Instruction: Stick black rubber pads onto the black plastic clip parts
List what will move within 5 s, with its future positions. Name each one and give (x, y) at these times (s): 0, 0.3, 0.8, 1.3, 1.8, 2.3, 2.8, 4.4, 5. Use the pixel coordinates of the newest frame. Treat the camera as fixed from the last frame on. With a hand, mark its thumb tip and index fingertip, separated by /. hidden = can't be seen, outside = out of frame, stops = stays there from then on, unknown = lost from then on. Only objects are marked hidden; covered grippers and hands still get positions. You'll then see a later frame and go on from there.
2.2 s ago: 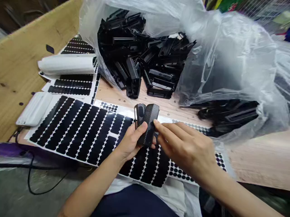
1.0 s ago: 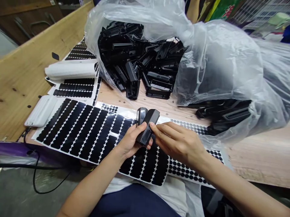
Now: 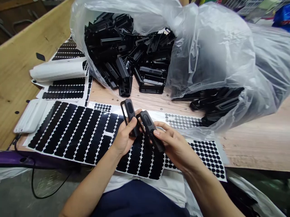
bunch of black plastic clips: (130, 118) (135, 123) (141, 125) (129, 121) (157, 126) (165, 137) hidden (60, 211) (83, 163)
sheet of oblong black rubber pads: (93, 136) (93, 136) (93, 136) (93, 136) (93, 136) (107, 170) (136, 160) (120, 188) (126, 174)
left hand: (138, 115)/(142, 114) (145, 123)/(144, 121) (150, 131)/(148, 125) (139, 118)/(140, 112) (158, 141)/(154, 131) (157, 151)/(153, 143) unknown
right hand: (153, 129)/(150, 125) (146, 131)/(144, 123) (148, 135)/(140, 125) (163, 127)/(165, 127) (158, 129)/(160, 124) (160, 140)/(163, 134) (187, 148)/(180, 145) unknown

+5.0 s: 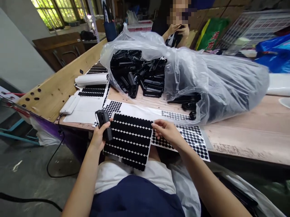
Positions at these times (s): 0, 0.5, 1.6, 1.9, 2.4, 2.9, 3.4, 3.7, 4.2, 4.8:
bunch of black plastic clips: (104, 124) (117, 101) (137, 111) (137, 113) (138, 115) (137, 115) (137, 114) (137, 115) (136, 114) (131, 110)
sheet of oblong black rubber pads: (129, 140) (132, 128) (125, 134) stops
left hand: (112, 119)/(113, 117) (126, 100)/(125, 106) (136, 105)/(142, 111) (135, 106)/(140, 112) (136, 107)/(142, 110) (136, 107)/(142, 110) (135, 107)/(143, 109) (135, 107)/(143, 109) (135, 107)/(140, 111) (134, 106)/(136, 108)
right hand: (150, 122)/(153, 122) (148, 117)/(153, 118) (151, 121)/(149, 122) (151, 124)/(147, 124) (141, 101)/(144, 105) (141, 102)/(144, 105) (141, 103)/(143, 105) (143, 105)/(142, 105) (142, 101)/(142, 100) (151, 93)/(149, 95)

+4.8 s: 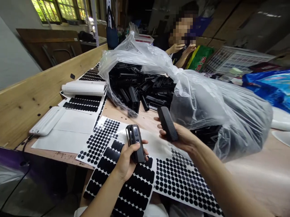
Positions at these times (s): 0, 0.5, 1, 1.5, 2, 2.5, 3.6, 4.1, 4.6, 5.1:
black plastic clip: (168, 124) (161, 150) (143, 155) (147, 157) (147, 158) (147, 153) (147, 154) (146, 153) (144, 154) (141, 153)
left hand: (141, 141)/(141, 140) (144, 141)/(144, 140) (144, 141)/(144, 138) (150, 145)/(145, 144) (149, 144)/(146, 145) (146, 142)/(145, 142) (145, 143)/(143, 141) (143, 141)/(143, 141) (142, 139)/(145, 142) (138, 136)/(146, 142)
right hand: (161, 121)/(156, 122) (162, 139)/(151, 144) (163, 141)/(160, 142) (176, 148)/(176, 150) (174, 144)/(173, 145) (159, 150)/(160, 154) (148, 150)/(151, 155) (148, 151)/(150, 154) (145, 151)/(154, 151) (154, 161)/(156, 161)

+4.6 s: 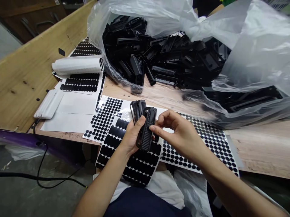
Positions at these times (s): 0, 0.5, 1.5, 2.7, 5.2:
bunch of black plastic clips: (139, 117) (139, 117) (133, 116) (139, 119) hidden
black plastic clip: (148, 129) (145, 128) (141, 124) (145, 130) hidden
left hand: (145, 114)/(149, 118) (141, 112)/(151, 117) (135, 110)/(146, 115) (144, 117)/(152, 121) (151, 113)/(148, 104)
right hand: (149, 126)/(159, 125) (160, 135)/(161, 135) (155, 137)/(155, 131) (150, 113)/(154, 117) outside

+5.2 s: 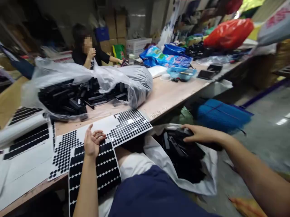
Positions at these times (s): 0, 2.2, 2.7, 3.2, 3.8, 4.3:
right hand: (184, 140)/(179, 131) (164, 128)/(165, 123) (160, 140)/(161, 138) (144, 145)/(150, 145) (90, 111)/(92, 106) (97, 116)/(89, 112)

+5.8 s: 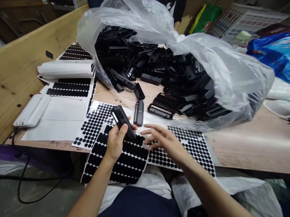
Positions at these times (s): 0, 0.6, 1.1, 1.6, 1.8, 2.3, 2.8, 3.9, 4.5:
black plastic clip: (123, 123) (126, 125) (128, 128) (128, 128) (128, 128) (128, 129) (127, 128) (133, 130) (132, 131)
left hand: (127, 123)/(132, 120) (125, 123)/(132, 124) (125, 125)/(134, 122) (126, 125)/(135, 127) (126, 126)/(135, 126) (125, 126)/(134, 126) (127, 125)/(132, 125) (127, 129)/(134, 117) (128, 129)/(135, 118)
right hand: (148, 130)/(141, 129) (167, 122)/(167, 124) (143, 125)/(147, 126) (125, 129)/(132, 129) (125, 131)/(131, 130) (124, 128)/(131, 130) (142, 130)/(143, 132) (138, 118)/(142, 120) (137, 119)/(140, 120)

